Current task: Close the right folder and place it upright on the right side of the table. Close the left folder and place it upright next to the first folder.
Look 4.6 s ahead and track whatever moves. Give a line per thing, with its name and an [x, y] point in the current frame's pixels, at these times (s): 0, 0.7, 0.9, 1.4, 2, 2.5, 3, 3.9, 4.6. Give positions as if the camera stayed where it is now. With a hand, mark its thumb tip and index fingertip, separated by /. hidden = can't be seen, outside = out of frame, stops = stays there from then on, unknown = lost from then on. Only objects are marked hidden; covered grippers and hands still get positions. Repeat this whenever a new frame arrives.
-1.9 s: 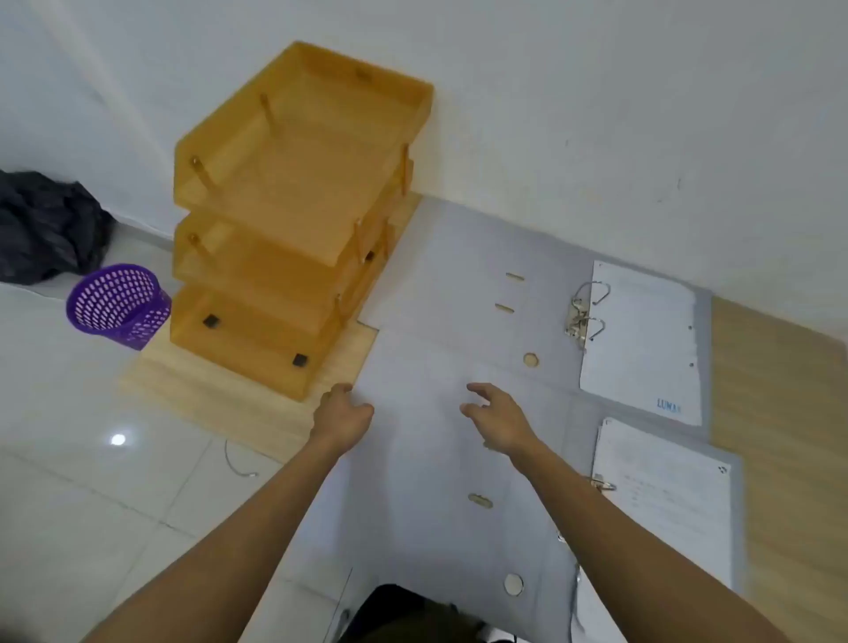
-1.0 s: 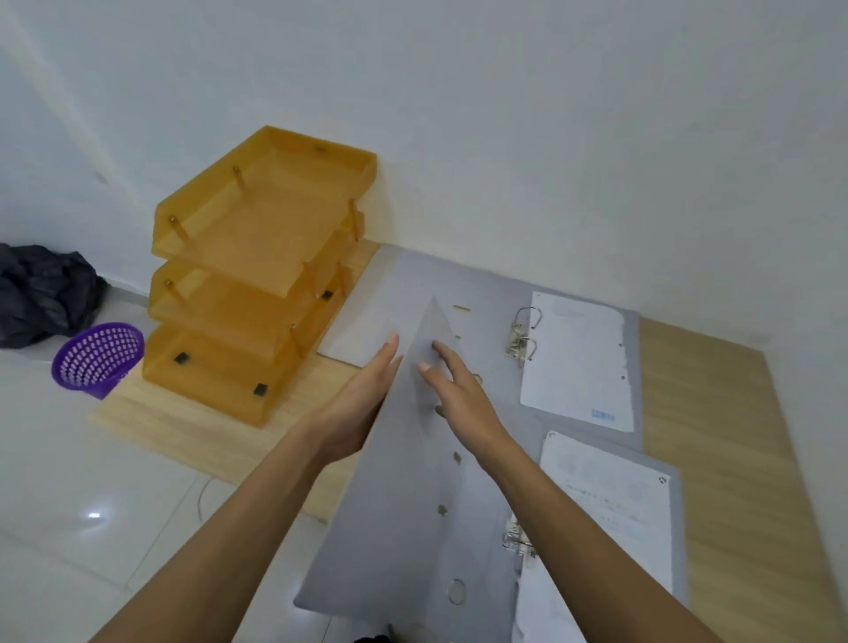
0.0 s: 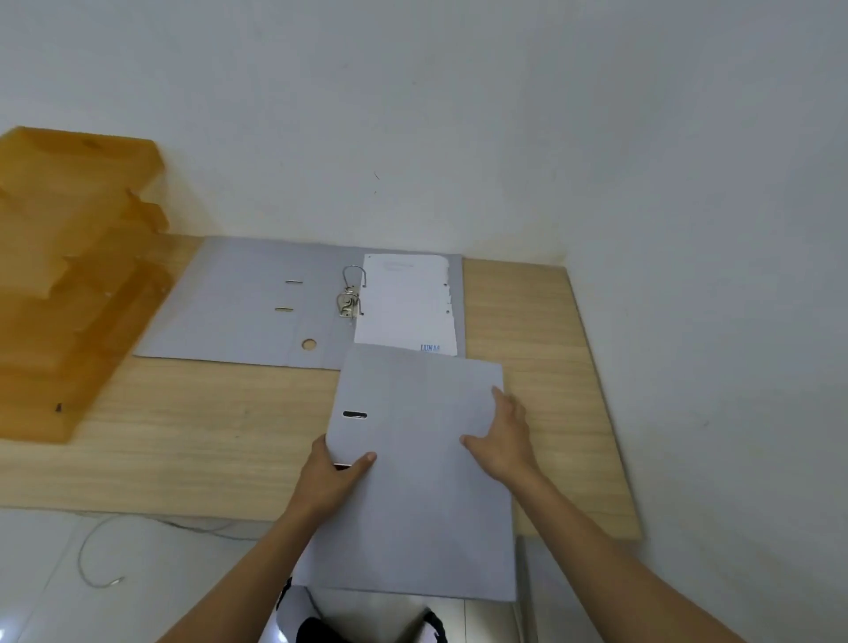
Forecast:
grey lever arch folder: [413, 471] [428, 474] [444, 452] [501, 390] [569, 315] [600, 287] [607, 269] [606, 284] [606, 284]
left hand: [373, 452]/[337, 434] [365, 416]/[375, 448] [406, 384]/[438, 412] [554, 389]/[560, 350] [581, 361]/[576, 313] [617, 314]/[598, 247] [631, 295]/[606, 232] [550, 337]/[545, 308] [293, 353]/[299, 336]
right hand: [459, 436]/[497, 388] [434, 463]/[453, 434] [466, 414]/[482, 403] [554, 341]/[567, 295] [610, 345]/[622, 302] [640, 307]/[658, 296] [646, 319]/[654, 282] [585, 347]/[580, 327] [359, 351]/[351, 344]

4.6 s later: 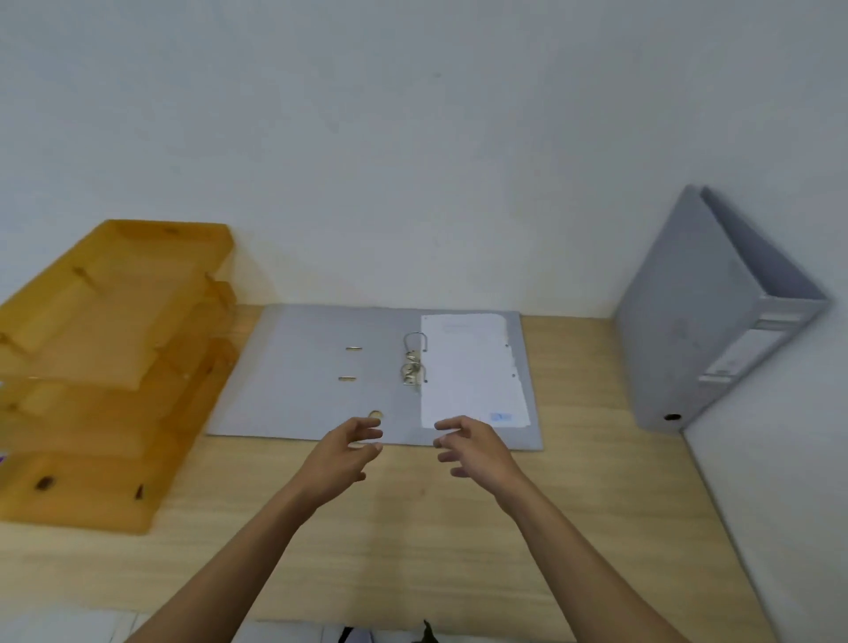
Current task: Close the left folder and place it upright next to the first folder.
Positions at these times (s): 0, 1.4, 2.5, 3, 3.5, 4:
grey lever arch folder: [382, 374] [405, 412] [385, 398] [427, 420] [444, 434] [452, 435]
left hand: [378, 444]/[380, 422] [279, 472]/[265, 437] [265, 317]/[297, 310] [370, 399]/[355, 387] [400, 425]/[382, 422] [401, 408]/[401, 425]
right hand: [445, 439]/[434, 430] [298, 405]/[304, 389] [260, 304]/[293, 308] [425, 337]/[425, 314] [423, 414]/[428, 374] [429, 427]/[446, 408]

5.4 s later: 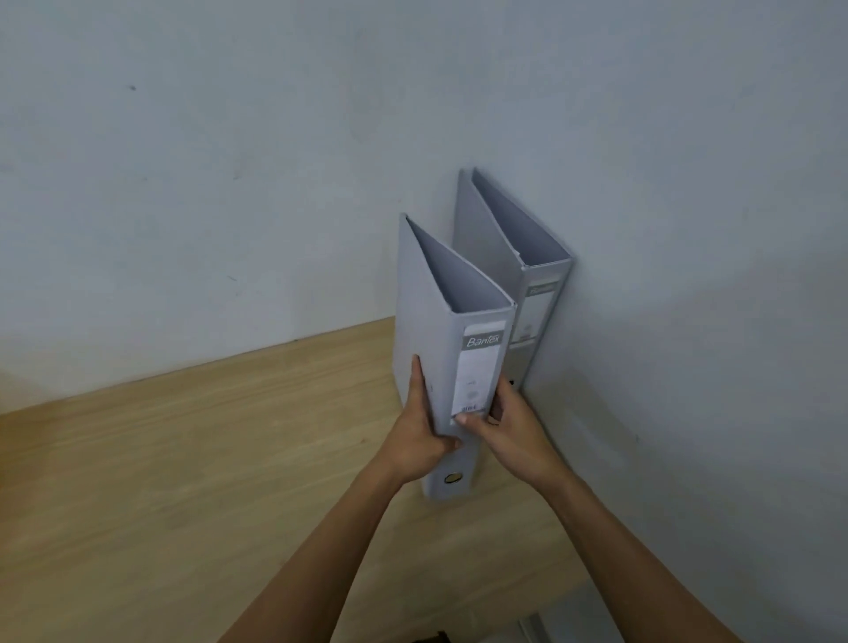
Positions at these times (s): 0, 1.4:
grey lever arch folder: [448, 358] [465, 286]
left hand: [458, 442]/[409, 354] [477, 351]/[441, 323]
right hand: [456, 416]/[464, 369] [494, 341]/[493, 345]

